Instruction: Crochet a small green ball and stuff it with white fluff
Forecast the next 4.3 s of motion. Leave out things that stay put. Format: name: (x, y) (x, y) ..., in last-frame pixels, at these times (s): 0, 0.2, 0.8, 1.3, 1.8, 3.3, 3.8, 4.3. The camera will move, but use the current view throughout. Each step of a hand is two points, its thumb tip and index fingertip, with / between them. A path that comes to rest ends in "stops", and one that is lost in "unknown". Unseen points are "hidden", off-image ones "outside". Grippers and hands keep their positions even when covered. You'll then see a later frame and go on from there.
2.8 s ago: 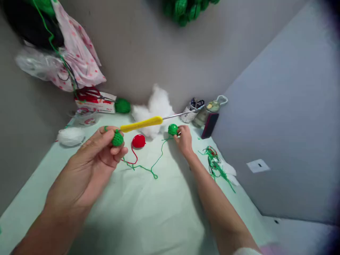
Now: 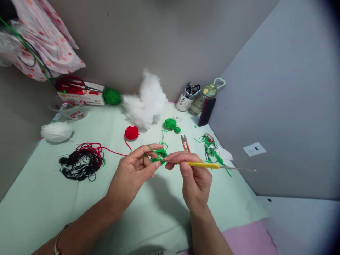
yellow-handled crochet hook: (202, 165) (196, 191) (196, 173) (195, 162) (203, 157) (204, 169) (178, 191) (194, 155)
left hand: (163, 160)/(163, 147) (163, 162)/(162, 150) (169, 163)/(166, 146) (166, 161)/(168, 150) (165, 160)/(167, 152) (157, 154)/(157, 140) (164, 156)/(166, 149) (165, 157)/(166, 145)
right hand: (182, 161)/(172, 162) (170, 172)/(160, 167) (171, 164)/(164, 159) (176, 157)/(171, 157) (187, 156)/(177, 159) (183, 162)/(175, 162) (166, 167)/(159, 160) (181, 153)/(173, 154)

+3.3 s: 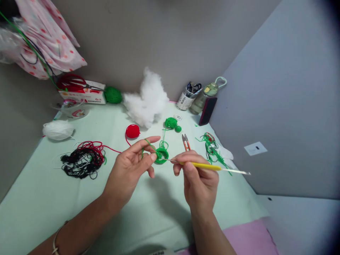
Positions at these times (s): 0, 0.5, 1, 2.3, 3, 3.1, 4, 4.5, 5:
yellow-handled crochet hook: (206, 166) (180, 189) (196, 153) (175, 194) (202, 158) (202, 154) (201, 156) (204, 162) (197, 154)
small green crochet piece in progress: (158, 158) (161, 158) (164, 158) (158, 160) (161, 164) (162, 164) (162, 159) (161, 159) (164, 158)
left hand: (159, 152)/(159, 138) (166, 154)/(168, 147) (167, 155)/(168, 143) (166, 158)/(163, 141) (167, 160)/(171, 147) (167, 160)/(172, 149) (164, 155)/(165, 141) (164, 154)/(166, 147) (168, 156)/(168, 143)
right hand: (185, 160)/(178, 160) (168, 165)/(161, 158) (183, 152)/(175, 153) (167, 170)/(157, 162) (188, 156)/(180, 157) (192, 152)/(183, 155) (187, 153)/(180, 154) (181, 157)/(173, 154) (183, 151)/(175, 152)

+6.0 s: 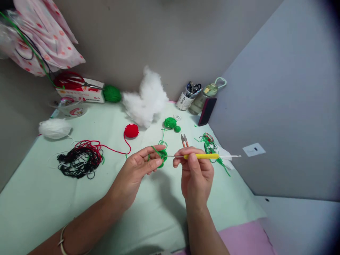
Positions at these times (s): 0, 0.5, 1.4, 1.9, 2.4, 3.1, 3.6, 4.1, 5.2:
yellow-handled crochet hook: (204, 156) (199, 157) (203, 159) (207, 161) (206, 161) (193, 171) (197, 156) (203, 184) (194, 164)
left hand: (166, 157)/(165, 147) (165, 156)/(166, 147) (167, 160)/(166, 145) (166, 161)/(166, 144) (167, 162)/(168, 145) (170, 164)/(158, 136) (166, 161)/(160, 137) (165, 162)/(158, 137) (166, 160)/(166, 144)
right hand: (191, 152)/(183, 153) (184, 155)/(177, 155) (186, 157)/(178, 159) (191, 158)/(183, 161) (188, 158)/(180, 162) (170, 163)/(166, 162) (185, 153)/(177, 158) (178, 170)/(168, 168) (177, 159)/(171, 159)

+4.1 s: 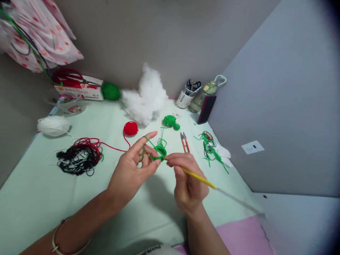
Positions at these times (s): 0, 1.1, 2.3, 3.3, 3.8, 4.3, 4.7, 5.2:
yellow-handled crochet hook: (201, 179) (192, 160) (201, 159) (193, 149) (201, 164) (195, 159) (207, 162) (192, 147)
left hand: (164, 159)/(157, 134) (165, 156)/(165, 141) (164, 155)/(165, 140) (162, 155)/(165, 143) (161, 158)/(163, 144) (165, 155)/(167, 141) (160, 151)/(164, 144) (161, 155)/(165, 145)
right hand: (176, 166)/(166, 163) (175, 155)/(169, 154) (183, 155)/(174, 156) (184, 146)/(175, 151) (178, 159)/(166, 157) (177, 153)/(169, 153) (182, 156)/(176, 153) (182, 145)/(173, 150)

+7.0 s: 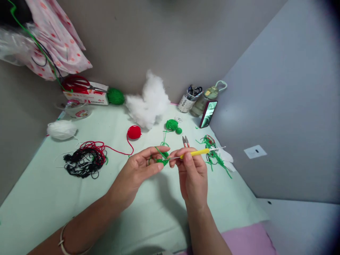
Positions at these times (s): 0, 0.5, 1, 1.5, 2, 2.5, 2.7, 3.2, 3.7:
yellow-handled crochet hook: (197, 153) (188, 192) (196, 167) (206, 161) (190, 163) (177, 159) (180, 163) stops
small green crochet piece in progress: (163, 162) (161, 163) (165, 162) (164, 165) (167, 168) (157, 163) (159, 166) stops
left hand: (166, 161)/(169, 150) (167, 164)/(163, 143) (169, 161)/(169, 148) (168, 160)/(169, 149) (173, 163)/(172, 153) (163, 154)/(162, 149) (165, 155)/(164, 151) (163, 155)/(164, 153) (167, 156)/(165, 156)
right hand: (186, 152)/(177, 157) (169, 171)/(160, 165) (176, 161)/(168, 161) (189, 159)/(182, 159) (174, 160)/(169, 158) (173, 166)/(170, 147) (201, 124)/(205, 119) unknown

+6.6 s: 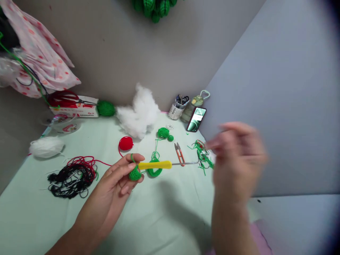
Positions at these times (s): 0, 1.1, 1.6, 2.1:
yellow-handled crochet hook: (159, 165) (179, 168) (186, 163) (192, 173)
small green crochet piece in progress: (134, 174) (153, 171) stops
left hand: (141, 162)/(141, 157) (156, 170)/(155, 154) (154, 171)/(154, 158) (154, 167)/(156, 155)
right hand: (212, 138)/(209, 129) (164, 167)/(160, 165) (173, 163)/(165, 167) (174, 168)/(165, 167)

